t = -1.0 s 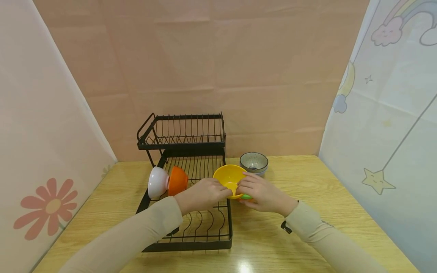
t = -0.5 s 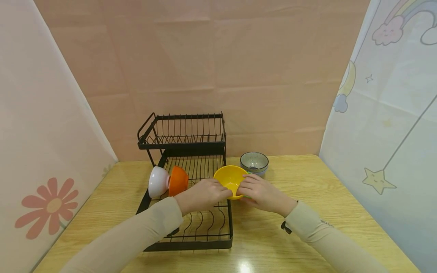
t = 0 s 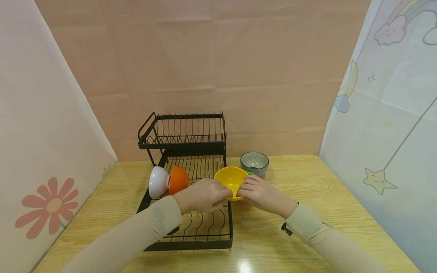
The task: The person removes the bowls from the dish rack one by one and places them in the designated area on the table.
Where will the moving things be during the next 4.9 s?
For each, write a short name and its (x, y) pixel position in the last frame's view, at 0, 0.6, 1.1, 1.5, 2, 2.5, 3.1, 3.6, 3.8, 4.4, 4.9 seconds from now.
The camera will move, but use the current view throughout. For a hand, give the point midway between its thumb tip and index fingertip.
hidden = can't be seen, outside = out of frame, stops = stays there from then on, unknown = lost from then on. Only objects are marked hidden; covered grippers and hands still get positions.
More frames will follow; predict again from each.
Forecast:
yellow bowl: (231, 183) (235, 180) (235, 180) (236, 180) (237, 180) (251, 162) (287, 148) (287, 161) (287, 163) stops
left hand: (231, 202) (220, 178) (214, 195) (211, 205) stops
right hand: (243, 200) (246, 198) (247, 197) (248, 197) (248, 196) (259, 179) (290, 161) (290, 170) (289, 172) stops

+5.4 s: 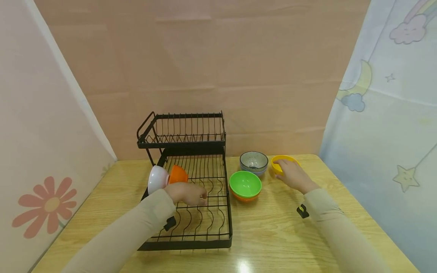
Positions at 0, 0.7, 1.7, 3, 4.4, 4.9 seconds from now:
orange bowl: (178, 175) (178, 175) (178, 183) (177, 179) (233, 180) (232, 183)
left hand: (209, 205) (210, 207) (180, 163) (179, 173) (231, 200) (231, 204)
right hand: (279, 171) (271, 193) (270, 197) (271, 195) (273, 196) (273, 192)

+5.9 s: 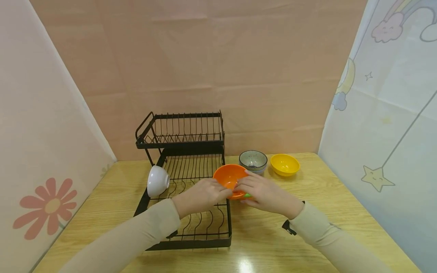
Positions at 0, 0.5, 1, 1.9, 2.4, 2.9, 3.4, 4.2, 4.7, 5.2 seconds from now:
orange bowl: (231, 180) (231, 181) (232, 181) (234, 181) (234, 182) (242, 176) (275, 144) (286, 155) (286, 160) (286, 162)
left hand: (231, 199) (231, 200) (231, 200) (208, 183) (205, 209) stops
right hand: (241, 199) (241, 200) (241, 201) (243, 201) (243, 201) (251, 195) (279, 160) (287, 166) (288, 169) (288, 171)

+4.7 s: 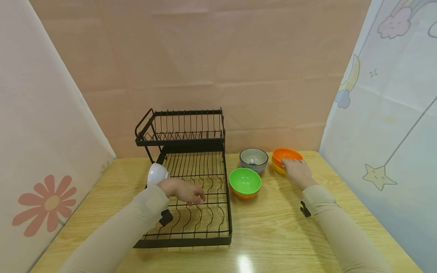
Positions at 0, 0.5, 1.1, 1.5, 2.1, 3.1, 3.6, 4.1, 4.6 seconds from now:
white bowl: (157, 174) (157, 174) (157, 174) (157, 174) (157, 174) (157, 174) (157, 174) (157, 174) (164, 182)
right hand: (288, 167) (288, 169) (287, 167) (287, 168) (287, 169) (273, 184) (272, 195) stops

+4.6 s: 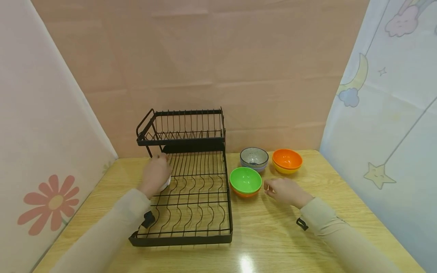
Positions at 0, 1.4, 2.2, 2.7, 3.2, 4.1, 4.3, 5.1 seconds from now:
white bowl: (165, 181) (159, 179) (184, 174) (222, 171) (230, 178) stops
left hand: (168, 163) (159, 170) (189, 168) (223, 193) (230, 202) stops
right hand: (271, 194) (273, 193) (272, 194) (273, 194) (275, 193) (251, 180) (243, 187) (243, 196)

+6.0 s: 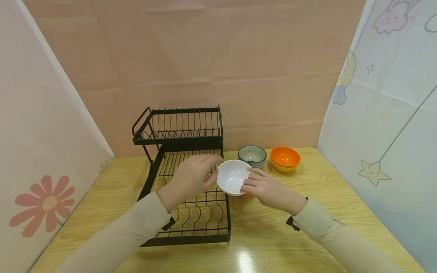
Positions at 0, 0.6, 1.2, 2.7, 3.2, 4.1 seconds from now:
white bowl: (234, 177) (235, 176) (236, 175) (278, 169) (279, 179) (280, 183)
left hand: (225, 170) (202, 204) (203, 204) stops
right hand: (248, 192) (250, 191) (251, 189) (290, 180) (289, 186) (287, 189)

